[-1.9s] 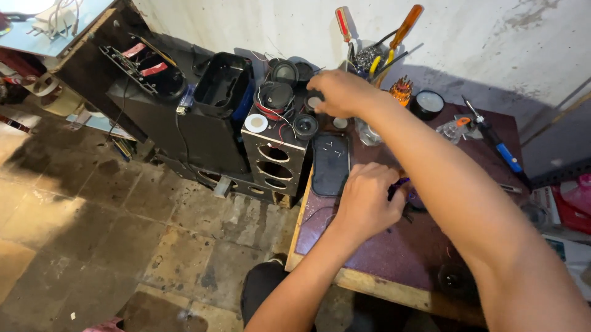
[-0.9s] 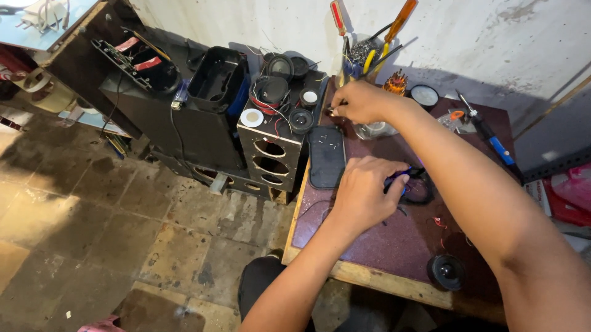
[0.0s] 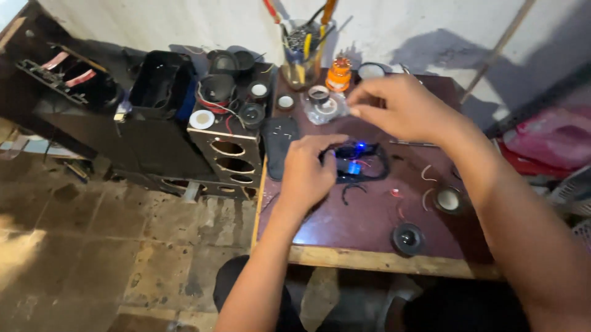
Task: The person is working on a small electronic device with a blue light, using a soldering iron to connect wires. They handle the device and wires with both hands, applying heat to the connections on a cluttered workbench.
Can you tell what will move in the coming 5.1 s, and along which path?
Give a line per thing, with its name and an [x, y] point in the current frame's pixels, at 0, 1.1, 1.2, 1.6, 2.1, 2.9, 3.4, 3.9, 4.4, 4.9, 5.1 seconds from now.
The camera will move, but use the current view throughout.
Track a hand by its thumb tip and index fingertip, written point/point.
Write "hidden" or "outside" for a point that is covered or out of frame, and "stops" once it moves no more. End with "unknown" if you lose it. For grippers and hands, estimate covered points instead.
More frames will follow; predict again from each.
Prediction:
round speaker driver with silver magnet and white wires: [448, 200] [448, 200] [448, 200] [448, 200] [448, 200] [448, 200] [448, 200] [450, 194] [407, 172] stops
open black electronic device with blue light and battery: [353, 161] [365, 167] [364, 165] [364, 165] [367, 162] stops
left hand: [332, 152]/[348, 141] [364, 155]/[372, 148] [361, 155]/[368, 148] [360, 155]/[365, 150] [362, 157]/[366, 151] [366, 159]/[367, 155] stops
right hand: [358, 112]/[351, 106] [369, 150]/[369, 149] [370, 150]/[369, 149] [380, 147]/[376, 147] [371, 160]/[370, 156] [447, 149]/[442, 139] [475, 193]/[471, 174] [450, 210]/[446, 178] [415, 191]/[411, 153] [413, 195]/[412, 148] [413, 195]/[410, 146]

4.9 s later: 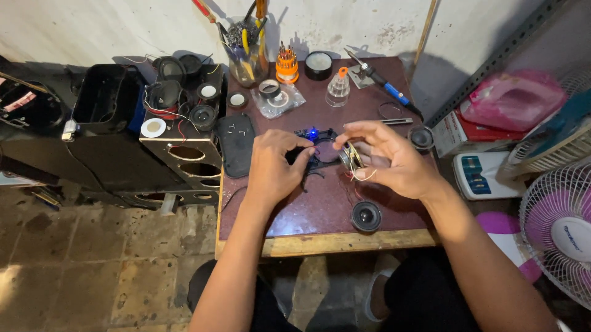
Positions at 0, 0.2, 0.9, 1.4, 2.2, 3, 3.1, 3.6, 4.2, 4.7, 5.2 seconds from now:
round speaker driver with silver magnet and white wires: [351, 158] [351, 157] [341, 152] [344, 145] [324, 206] stops
left hand: [309, 150]/[312, 146] [308, 150]/[311, 147] [309, 152]/[311, 148] [310, 153]/[312, 149] [305, 151]/[308, 147] [302, 151]/[304, 147] [302, 153]/[305, 147] [308, 155]/[314, 149] [313, 158]/[316, 154] [310, 157]/[314, 150] [305, 227]/[299, 214]
right hand: [356, 178]/[348, 131] [356, 177]/[347, 129] [344, 170]/[335, 136] [342, 166]/[340, 125] [311, 217]/[320, 189] [309, 184]/[305, 175] [306, 180]/[301, 176] [326, 164]/[322, 159] [326, 158]/[323, 155] [329, 163]/[326, 157] [323, 160]/[319, 155]

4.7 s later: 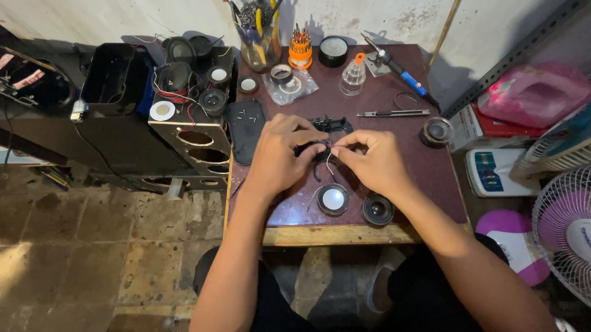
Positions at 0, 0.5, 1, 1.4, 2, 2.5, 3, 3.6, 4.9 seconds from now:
round speaker driver with silver magnet and white wires: [333, 200] [333, 200] [333, 200] [336, 184] [337, 179] [337, 180] [338, 179] [334, 177] [331, 178]
left hand: [322, 146]/[326, 139] [313, 218]/[308, 204] [306, 173]/[314, 166] [318, 151]/[318, 132] [327, 142]/[328, 126] [330, 143]/[334, 133] [329, 143]/[332, 140] [321, 142]/[323, 140] [318, 144]/[320, 142]

